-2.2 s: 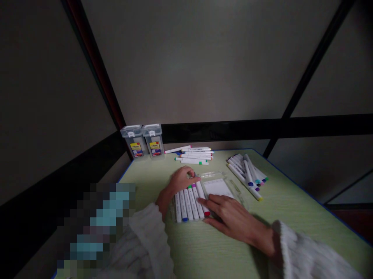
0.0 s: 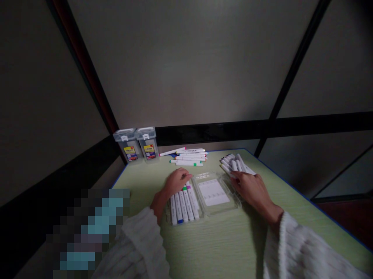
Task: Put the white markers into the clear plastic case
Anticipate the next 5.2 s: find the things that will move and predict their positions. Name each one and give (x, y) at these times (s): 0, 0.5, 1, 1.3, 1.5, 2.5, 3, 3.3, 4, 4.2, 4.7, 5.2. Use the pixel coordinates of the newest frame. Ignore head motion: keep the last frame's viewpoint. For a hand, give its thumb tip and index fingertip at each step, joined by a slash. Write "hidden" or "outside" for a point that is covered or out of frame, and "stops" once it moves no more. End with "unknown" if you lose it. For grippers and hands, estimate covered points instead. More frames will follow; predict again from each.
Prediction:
white marker with green band: (190, 164) (190, 164) (190, 164) (190, 164) (190, 164) (190, 166) (192, 170) (196, 174) (196, 176) (196, 176) (192, 163) (192, 167)
left hand: (191, 175)/(189, 181) (189, 177)/(188, 179) (190, 174)/(188, 167) (191, 173)/(188, 166) (191, 174)/(187, 166) (192, 173)/(187, 166) (192, 173)/(191, 170) (192, 174)/(193, 178) (192, 176)/(192, 178) (192, 176)/(192, 178) (189, 166)/(189, 168) (196, 170)/(190, 163)
right hand: (234, 178)/(231, 176) (234, 178)/(231, 176) (228, 179)/(226, 175) (225, 180)/(222, 176) (224, 181)/(221, 178) (222, 185)/(218, 183) (221, 186)/(217, 186) (221, 188)/(216, 188) (217, 191)/(214, 193) (217, 191)/(216, 194) (216, 192)/(217, 197) (213, 194)/(202, 182)

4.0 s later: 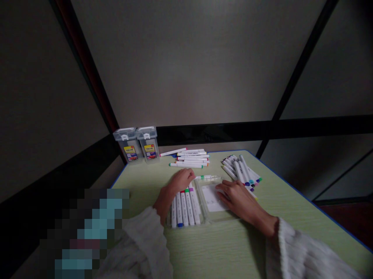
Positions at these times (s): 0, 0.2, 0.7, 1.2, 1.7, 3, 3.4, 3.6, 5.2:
white marker with green band: (198, 177) (198, 177) (194, 164) (195, 168) (202, 174) (201, 186) (200, 193) (199, 197) (199, 203)
left hand: (194, 176)/(194, 179) (194, 177)/(194, 179) (191, 166)/(191, 169) (198, 170)/(192, 164) (210, 182)/(203, 163) (205, 167)/(197, 167) (202, 173)/(194, 172) (198, 179)/(192, 178) unknown
right hand: (220, 192)/(217, 195) (220, 193)/(218, 196) (219, 194)/(219, 199) (216, 196)/(204, 183) (211, 205)/(197, 190) (206, 210)/(199, 201) (205, 213)/(199, 198) (204, 216)/(199, 199) (207, 232)/(198, 208)

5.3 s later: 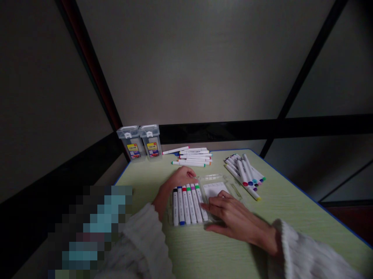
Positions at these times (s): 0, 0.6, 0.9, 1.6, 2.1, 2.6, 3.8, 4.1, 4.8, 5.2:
left hand: (197, 182)/(195, 177) (196, 182)/(196, 179) (197, 182)/(196, 179) (193, 178)/(194, 179) (194, 178)/(195, 179) (185, 171)/(184, 161) (182, 171)/(186, 169) (183, 172)/(187, 169) (181, 156)/(177, 157) (176, 158)/(175, 157)
right hand: (208, 229)/(199, 207) (207, 225)/(202, 217) (207, 224)/(201, 215) (206, 223)/(201, 216) (205, 224)/(202, 218) (205, 222)/(201, 214) (205, 222)/(200, 213) (205, 223)/(201, 216) (206, 223)/(202, 206) (206, 219)/(205, 206)

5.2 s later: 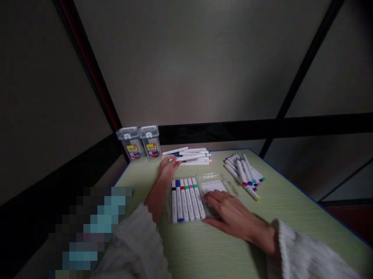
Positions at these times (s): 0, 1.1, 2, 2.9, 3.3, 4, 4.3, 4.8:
white marker with teal ends: (188, 158) (197, 179) (196, 187) (196, 195) (197, 197) stops
clear plastic case: (202, 198) (194, 202) stops
left hand: (176, 159)/(174, 158) (190, 164)/(190, 164) (195, 167)/(192, 170) (192, 175)/(191, 173) (193, 175)/(192, 174) stops
right hand: (205, 220)/(205, 206) (216, 204)/(206, 205) (205, 212)/(198, 206) (204, 217)/(201, 216) (203, 228)/(197, 212) (203, 224)/(196, 214) (202, 222)/(197, 217) (204, 225)/(197, 211)

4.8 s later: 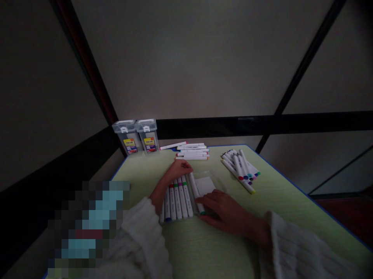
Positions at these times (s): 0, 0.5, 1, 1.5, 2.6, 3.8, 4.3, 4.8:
white marker with teal ends: (196, 191) (195, 191) (195, 191) (193, 189) (196, 179) (223, 162) (227, 171) (226, 172)
left hand: (192, 171)/(191, 170) (190, 170)/(190, 170) (191, 170)/(190, 170) (189, 170)/(188, 169) (189, 156)/(186, 157) (191, 163)/(189, 162) stops
right hand: (200, 216)/(194, 204) (201, 216)/(195, 204) (200, 215)/(194, 202) (199, 215)/(190, 204) (206, 198)/(200, 185) (230, 174)/(235, 181) (231, 181)/(238, 184) (230, 180)/(239, 187)

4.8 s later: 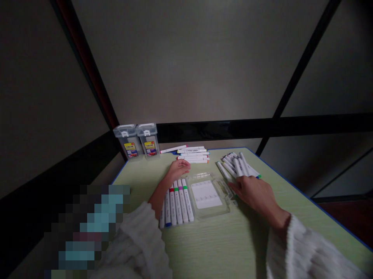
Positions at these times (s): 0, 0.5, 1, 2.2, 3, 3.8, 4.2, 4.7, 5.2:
white marker with coral ends: (194, 161) (194, 161) (194, 161) (193, 163) (193, 164) (193, 163) (194, 163) (196, 174) (197, 174)
left hand: (192, 168)/(190, 166) (191, 167)/(190, 166) (186, 168)/(186, 163) (186, 172)/(186, 163) (181, 167)/(183, 165) (179, 156)/(176, 158) (178, 155)/(176, 158) (182, 159)/(183, 162) (186, 157)/(182, 164)
right hand: (232, 184)/(240, 191) (214, 196)/(222, 205) (204, 223)/(214, 217) (204, 223)/(214, 219) (205, 222)/(214, 219) (206, 223)/(215, 219) (207, 207)/(211, 210) (219, 197)/(207, 195) (222, 196)/(211, 195)

